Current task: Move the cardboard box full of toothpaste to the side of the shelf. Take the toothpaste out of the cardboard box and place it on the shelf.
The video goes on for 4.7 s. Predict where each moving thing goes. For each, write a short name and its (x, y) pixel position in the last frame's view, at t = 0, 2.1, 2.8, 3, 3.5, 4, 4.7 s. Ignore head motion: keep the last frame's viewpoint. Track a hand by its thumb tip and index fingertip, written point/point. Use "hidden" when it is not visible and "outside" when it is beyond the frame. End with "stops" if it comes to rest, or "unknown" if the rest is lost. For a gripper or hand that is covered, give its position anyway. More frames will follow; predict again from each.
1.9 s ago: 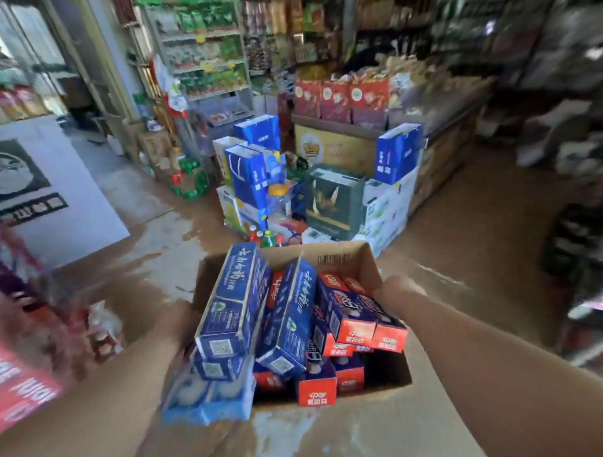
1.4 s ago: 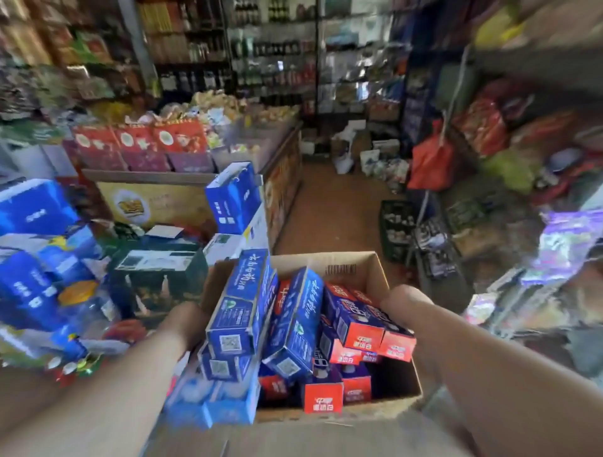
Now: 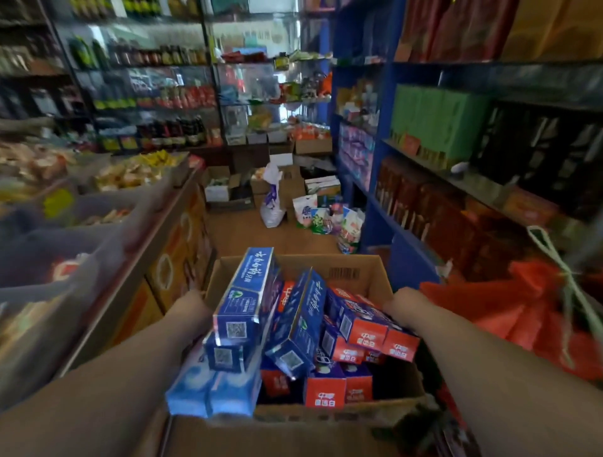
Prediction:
open cardboard box of toothpaste: (306, 341) (311, 126) (317, 144) (318, 147) (318, 151) (316, 133) (316, 133)
dark blue toothpaste box: (247, 294) (302, 141) (308, 162) (308, 165) (309, 169) (310, 154) (311, 143)
dark blue toothpaste box: (299, 322) (311, 124) (317, 142) (317, 146) (318, 149) (315, 132) (315, 132)
dark blue toothpaste box: (231, 352) (298, 145) hidden hidden hidden hidden (310, 114)
white and light blue toothpaste box: (195, 377) (293, 142) (303, 161) (303, 164) (304, 169) (307, 153) (307, 153)
white and light blue toothpaste box: (237, 384) (301, 148) (310, 166) (310, 170) (311, 174) (312, 166) (312, 166)
pair of red and purple toothpaste boxes: (372, 323) (328, 136) (331, 152) (330, 156) (330, 160) (329, 150) (329, 150)
left hand: (211, 310)/(209, 312) (292, 142)/(292, 146) (301, 161)/(300, 164) (301, 165)/(300, 167) (302, 168)/(300, 171) (307, 151)/(306, 156) (310, 144)/(312, 143)
right hand: (384, 302)/(390, 310) (336, 139)/(340, 144) (339, 156)/(342, 159) (340, 159)/(341, 162) (339, 164)/(341, 166) (317, 149)/(318, 149) (312, 144)/(312, 145)

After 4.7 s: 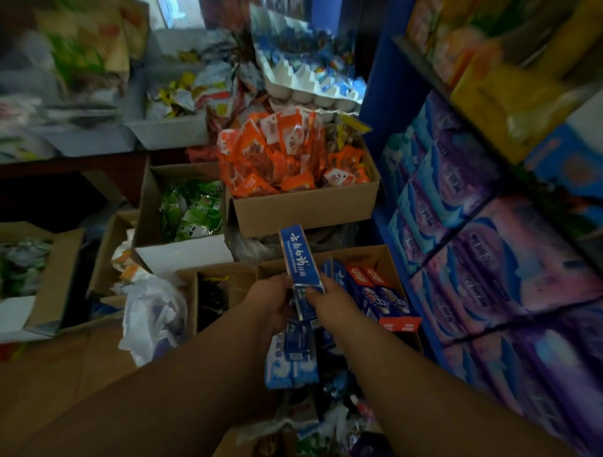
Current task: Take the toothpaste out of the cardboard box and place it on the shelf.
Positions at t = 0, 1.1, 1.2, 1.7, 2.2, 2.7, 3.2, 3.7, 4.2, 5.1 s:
dark blue toothpaste box: (303, 269) outside outside outside outside outside stops
dark blue toothpaste box: (332, 287) (332, 287) (332, 287) (332, 287) (332, 287) (332, 287) (332, 287) (337, 299) (356, 270) hidden

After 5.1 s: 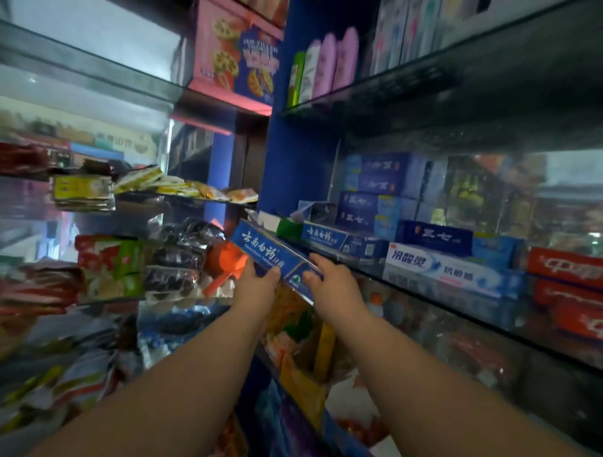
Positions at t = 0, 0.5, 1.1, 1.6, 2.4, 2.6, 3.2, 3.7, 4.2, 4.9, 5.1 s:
dark blue toothpaste box: (276, 261) (320, 239) (321, 236) (314, 236) hidden hidden hidden (323, 238) stops
dark blue toothpaste box: hidden hidden hidden hidden outside outside outside (234, 361) (316, 208) (338, 217) (336, 217)
left hand: (281, 266)/(273, 253) (326, 251)/(321, 239) (324, 248)/(321, 242) (301, 248)/(299, 241) outside outside outside (232, 385)/(243, 364) (319, 235)/(311, 212) (356, 246)/(327, 220) (356, 245)/(324, 222)
right hand: (305, 270)/(309, 251) (343, 239)/(348, 239) (345, 239)/(347, 233) (318, 243)/(322, 226) outside outside outside (253, 365)/(259, 351) (335, 210)/(337, 199) (355, 217)/(366, 207) (354, 217)/(372, 211)

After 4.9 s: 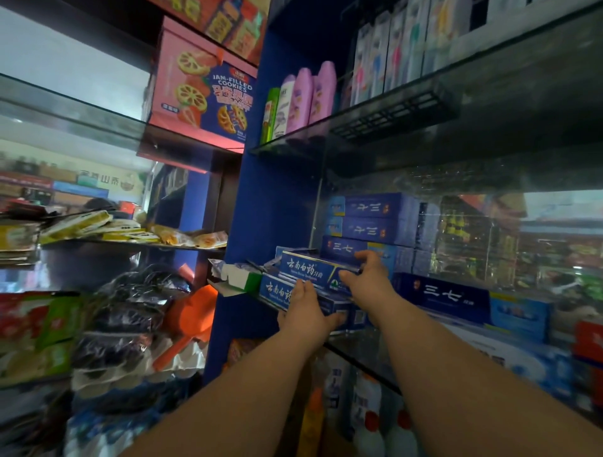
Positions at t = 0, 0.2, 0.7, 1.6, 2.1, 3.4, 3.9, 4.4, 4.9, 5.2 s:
white and light blue toothpaste box: hidden hidden hidden hidden hidden outside outside (361, 432) (448, 427) (462, 412)
white and light blue toothpaste box: hidden hidden hidden hidden hidden outside outside (444, 356) (501, 394) (518, 401)
left hand: (343, 311)/(306, 275) (343, 311)/(302, 278) (347, 313)/(306, 281) outside outside outside outside (366, 414)/(346, 362) (433, 425)/(411, 373) (450, 417)/(429, 371)
right hand: (341, 272)/(354, 258) (340, 272)/(362, 263) (337, 272)/(358, 266) outside/(226, 414) outside outside outside (450, 326)/(443, 294) (501, 371)/(496, 352) (490, 332)/(488, 322)

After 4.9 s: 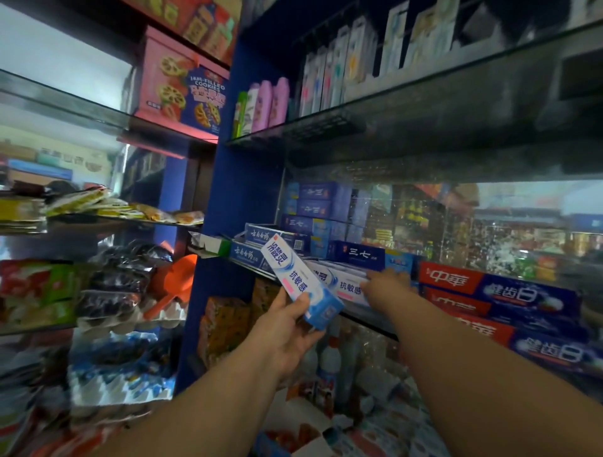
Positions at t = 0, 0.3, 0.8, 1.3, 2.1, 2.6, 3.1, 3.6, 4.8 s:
white and light blue toothpaste box: (301, 281) (311, 279) (333, 286) stops
left hand: (310, 298)/(307, 279) (321, 296)/(316, 277) (340, 297)/(337, 289) (307, 321)/(301, 313) (205, 392)/(207, 383) outside outside outside outside
right hand: (367, 286)/(372, 279) (361, 264)/(366, 261) (341, 285)/(335, 264) (337, 285)/(340, 273) (207, 383)/(209, 374) outside outside outside outside

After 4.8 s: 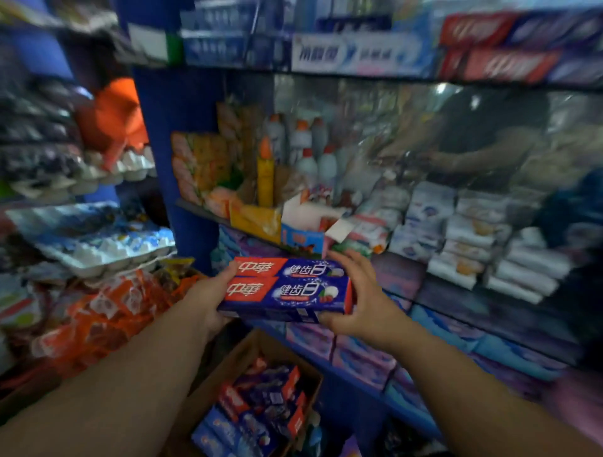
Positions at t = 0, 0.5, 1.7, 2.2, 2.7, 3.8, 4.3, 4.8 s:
pair of red and purple toothpaste boxes: (287, 286) (385, 130) (542, 30) (527, 34) (531, 38) (541, 18) hidden hidden
left hand: (240, 260)/(241, 279) (306, 82)/(321, 104) (485, 9)/(488, 40) (462, 37)/(445, 47) (474, 25)/(475, 40) (355, 88)/(343, 79) (265, 319)/(263, 317) (254, 411)/(255, 419)
right hand: (315, 324)/(324, 253) (464, 128)/(499, 82) outside (602, 26)/outside (590, 35)/(590, 58) (389, 101)/(391, 81) (299, 324)/(304, 306) (269, 397)/(288, 364)

